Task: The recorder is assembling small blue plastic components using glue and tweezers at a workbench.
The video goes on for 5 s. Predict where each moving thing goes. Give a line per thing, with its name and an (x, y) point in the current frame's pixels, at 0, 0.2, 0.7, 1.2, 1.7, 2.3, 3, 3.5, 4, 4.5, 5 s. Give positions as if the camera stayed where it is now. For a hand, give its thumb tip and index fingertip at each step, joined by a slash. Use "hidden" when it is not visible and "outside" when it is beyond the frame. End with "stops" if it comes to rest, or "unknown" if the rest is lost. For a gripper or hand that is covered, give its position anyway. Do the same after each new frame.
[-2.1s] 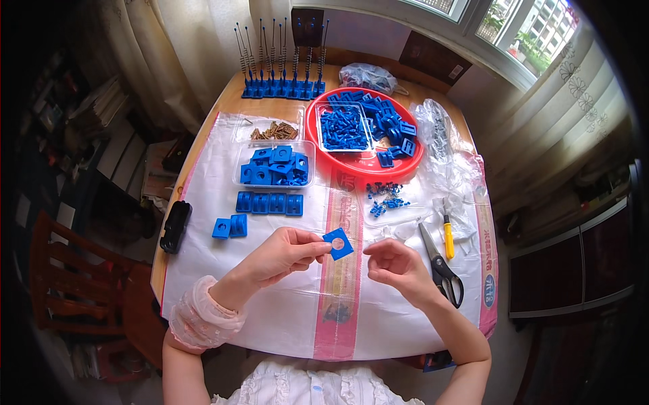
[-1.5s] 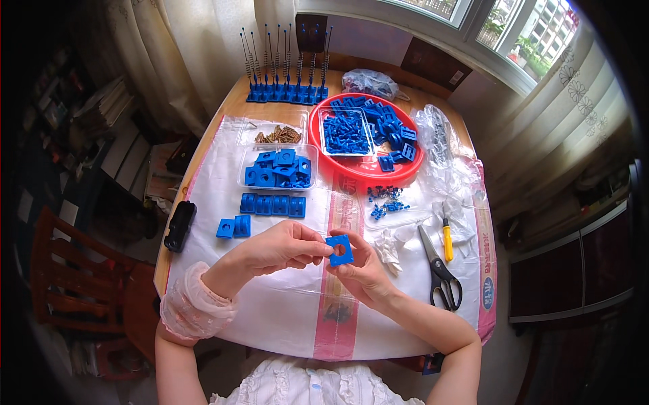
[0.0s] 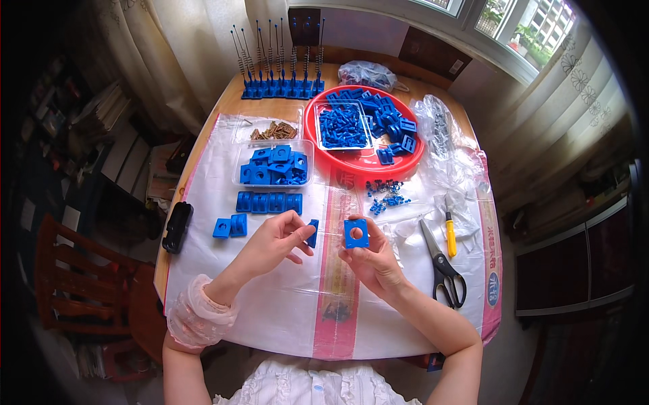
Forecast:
blue square plate with round hole: (356, 233) (359, 230) (358, 231) (355, 232) (349, 237) (354, 227) (349, 230) (358, 244) (362, 242) (356, 249) (356, 247)
blue slotted plastic base: (312, 233) (317, 239) (326, 244) (310, 253) (287, 238) (309, 214) (267, 225) (295, 267) (309, 261) (318, 261) (318, 258)
left hand: (313, 227)/(307, 234) (312, 228)/(315, 241) (317, 237)/(335, 233) (309, 234)/(328, 239) (321, 239)/(321, 237) (344, 225)/(328, 232) (301, 235)/(298, 229) (313, 250)/(321, 250) (340, 247)/(341, 252) (351, 249)/(352, 255) (348, 247)/(348, 253)
right hand: (353, 252)/(351, 217) (356, 249)/(355, 213) (354, 250)/(354, 212) (351, 251)/(352, 215) (339, 255)/(346, 221) (345, 245)/(352, 212) (351, 246)/(354, 218) (378, 245)/(370, 234) (382, 241)/(374, 226) (373, 247)/(366, 232) (372, 250)/(366, 235)

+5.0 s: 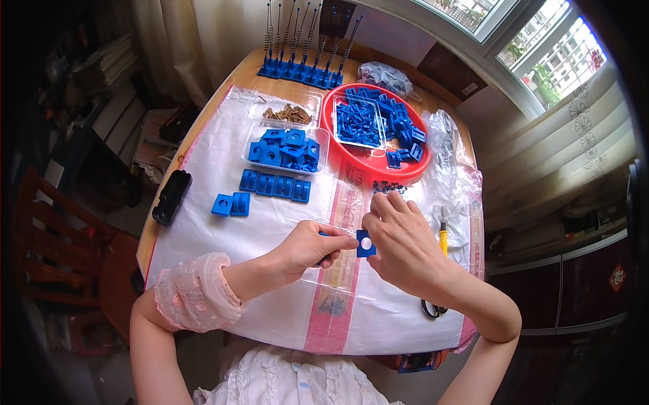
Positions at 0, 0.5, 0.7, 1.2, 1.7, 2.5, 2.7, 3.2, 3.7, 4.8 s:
blue square plate with round hole: (366, 243) (362, 244) (361, 244) (377, 229) (392, 221) (372, 226) (375, 224) (355, 238) (349, 241) (344, 243)
blue slotted plastic base: (323, 249) (320, 247) (319, 247) (327, 246) (344, 247) (341, 239) (341, 240) stops
left hand: (356, 241)/(353, 248) (353, 241)/(351, 247) (352, 242)/(349, 247) (318, 225)/(344, 230) (338, 247)/(354, 236) (333, 233)/(349, 233) (334, 235)/(349, 234) stops
right hand: (381, 248)/(377, 232) (370, 256)/(372, 232) (369, 254)/(372, 234) (383, 239)/(386, 217) (397, 235)/(402, 210) (375, 239)/(380, 215) (379, 237)/(384, 213) (361, 248)/(362, 227) (357, 253)/(355, 229) (354, 255)/(351, 230)

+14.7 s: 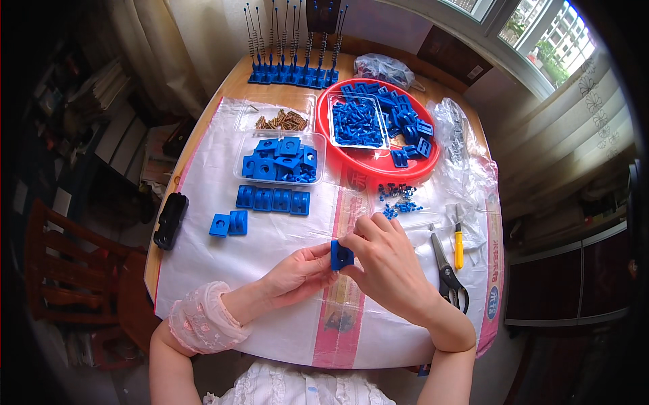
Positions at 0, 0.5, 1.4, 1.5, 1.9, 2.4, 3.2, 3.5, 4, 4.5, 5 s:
blue square plate with round hole: (343, 255) (343, 254) (343, 254) (344, 254) (344, 254) (343, 254) (346, 253) (356, 247) (359, 247) stops
blue slotted plastic base: (339, 255) (339, 255) (339, 254) (340, 254) (340, 255) (339, 254) (342, 254) (352, 247) (354, 247) stops
left hand: (332, 251)/(349, 245) (333, 252)/(349, 245) (332, 252)/(348, 244) (332, 252)/(349, 244) (332, 252)/(349, 244) (333, 251)/(349, 243) (332, 247)/(349, 243) (332, 259)/(340, 250) (286, 256)/(280, 232) (287, 256)/(278, 231) (278, 274)/(293, 256)
right hand: (351, 265)/(350, 247) (350, 266)/(349, 247) (350, 266)/(350, 247) (351, 267)/(349, 246) (349, 267)/(348, 244) (350, 266)/(349, 244) (353, 266)/(352, 245) (360, 259)/(362, 239) (365, 258)/(366, 239) stops

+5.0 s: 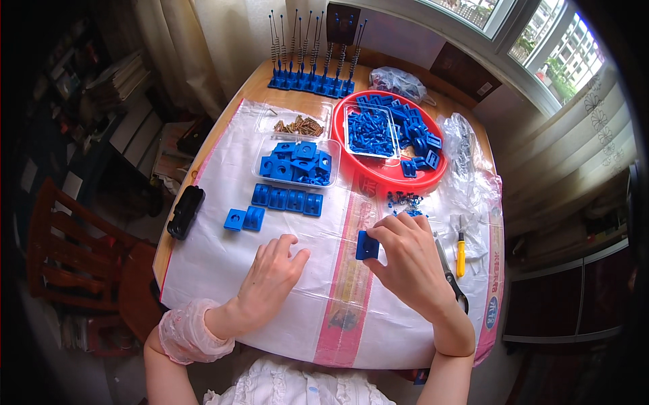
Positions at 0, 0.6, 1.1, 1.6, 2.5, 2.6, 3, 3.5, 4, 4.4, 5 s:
blue square plate with round hole: (369, 245) (373, 244) (358, 252) (356, 252) (355, 255) (358, 257) (357, 258) (357, 262) (355, 259) stops
blue slotted plastic base: (365, 245) (370, 244) (356, 252) (354, 252) (355, 257) (358, 259) (357, 260) (356, 264) (355, 261) stops
crumpled white tissue: hidden hidden hidden hidden (402, 261) (402, 261) (402, 261) (402, 261) (401, 260) (402, 262) (382, 264)
left hand: (287, 270)/(303, 253) (345, 239)/(356, 245) (350, 248)/(365, 244) (349, 249)/(363, 248) (348, 255)/(361, 248) (350, 256)/(363, 249) (352, 254)/(369, 253) (352, 259)/(368, 255) (350, 256)/(364, 255) (350, 256)/(366, 253) (348, 252)/(364, 249)
right hand: (373, 259)/(374, 237) (379, 254)/(382, 237) (360, 263)/(368, 248) (357, 263)/(365, 248) (403, 235)/(412, 213) (411, 233)/(421, 218) (393, 250)/(390, 239) (400, 255)/(399, 241) (411, 273)/(409, 269) (410, 269)/(408, 264) (395, 275)/(388, 261)

